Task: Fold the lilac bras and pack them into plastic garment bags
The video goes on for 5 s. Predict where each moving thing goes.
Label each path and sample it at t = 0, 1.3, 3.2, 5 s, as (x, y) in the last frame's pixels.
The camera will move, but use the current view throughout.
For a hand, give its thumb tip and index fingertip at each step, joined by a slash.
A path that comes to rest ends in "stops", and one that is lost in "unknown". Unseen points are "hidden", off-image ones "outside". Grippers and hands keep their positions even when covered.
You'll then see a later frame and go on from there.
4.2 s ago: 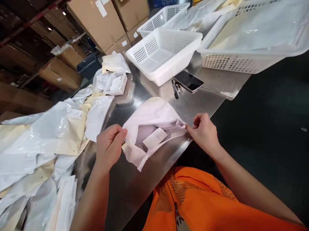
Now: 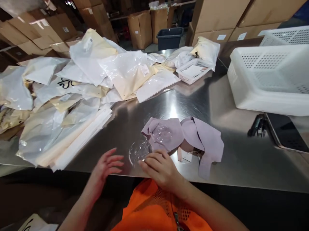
lilac bra: (183, 136) (183, 136) (179, 136) (173, 130)
clear plastic bra insert: (150, 144) (140, 154) hidden hidden
right hand: (146, 166)/(139, 164) (157, 142)/(155, 133) (198, 176)/(193, 162) (145, 147)/(147, 124)

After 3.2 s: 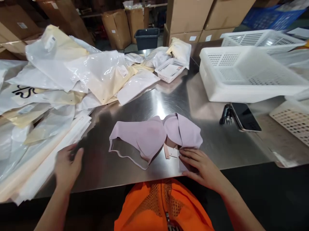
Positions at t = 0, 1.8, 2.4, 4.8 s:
lilac bra: (162, 135) (152, 132) (158, 135) (199, 161)
right hand: (183, 169)/(178, 156) (126, 152)/(126, 129) (143, 171)/(138, 158) (180, 146)/(167, 145)

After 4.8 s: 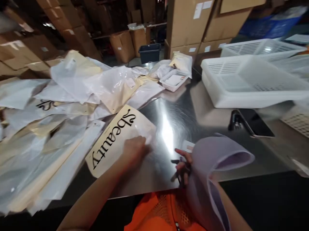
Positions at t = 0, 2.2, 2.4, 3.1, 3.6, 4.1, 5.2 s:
lilac bra: (212, 170) (213, 173) (183, 174) (182, 185) (182, 174) hidden hidden
plastic garment bag printed 'beauty': (121, 141) (158, 133) (167, 129) (171, 140) (168, 141) (167, 134) (160, 137)
left hand: (142, 143)/(141, 145) (152, 153)/(158, 145) (154, 150)/(160, 139) (168, 168)/(177, 156) (174, 169)/(178, 159) (164, 162)/(174, 146) (143, 158)/(147, 158)
right hand: (191, 154)/(177, 154) (200, 167)/(196, 167) (191, 167)/(187, 169) (183, 154)/(182, 150) (187, 135)/(182, 133) unknown

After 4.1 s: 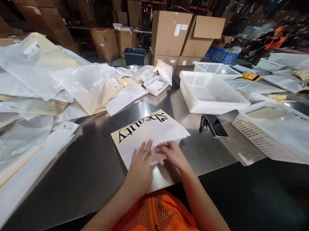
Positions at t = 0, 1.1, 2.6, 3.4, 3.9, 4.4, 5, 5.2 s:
plastic garment bag printed 'beauty': (150, 136) (147, 139) (144, 154) (148, 164) (189, 130) (205, 92) stops
white and cream plastic garment bag: (126, 97) (126, 97) (126, 97) (126, 97) (126, 97) (126, 97) (128, 98) (138, 117)
white and cream plastic bag with label: (93, 87) (93, 87) (93, 87) (93, 87) (93, 87) (93, 87) (93, 87) (103, 107)
left hand: (146, 164)/(156, 147) (124, 162)/(128, 161) (73, 165)/(70, 186) (118, 160)/(114, 155) unknown

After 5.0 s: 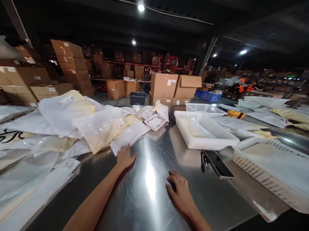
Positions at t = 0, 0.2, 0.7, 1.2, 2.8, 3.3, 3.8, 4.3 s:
white and cream plastic garment bag: (129, 135) (137, 153) (147, 186) (145, 189) hidden hidden (178, 197) (182, 199)
white and cream plastic bag with label: (100, 127) (108, 143) (113, 156) (113, 149) stops
left hand: (135, 153)/(128, 146) (133, 189)/(129, 177) (110, 186)/(110, 176) outside unknown
right hand: (169, 184)/(167, 182) (171, 181)/(171, 173) (171, 188)/(171, 197) (172, 222)/outside unknown

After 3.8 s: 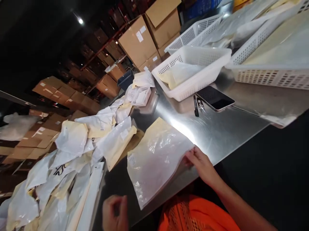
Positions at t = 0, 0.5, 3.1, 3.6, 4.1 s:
white and cream plastic garment bag: (157, 159) (162, 157) (152, 164) stops
lilac bra: hidden (161, 174) (143, 169) (142, 172) (143, 172)
left hand: (132, 195)/(129, 195) (144, 166)/(145, 171) (125, 175)/(125, 171) (106, 182)/(107, 186) (114, 178)/(112, 176)
right hand: (184, 151)/(191, 156) (182, 153)/(196, 157) (163, 159)/(165, 149) (196, 130)/(198, 124) (167, 151)/(163, 147)

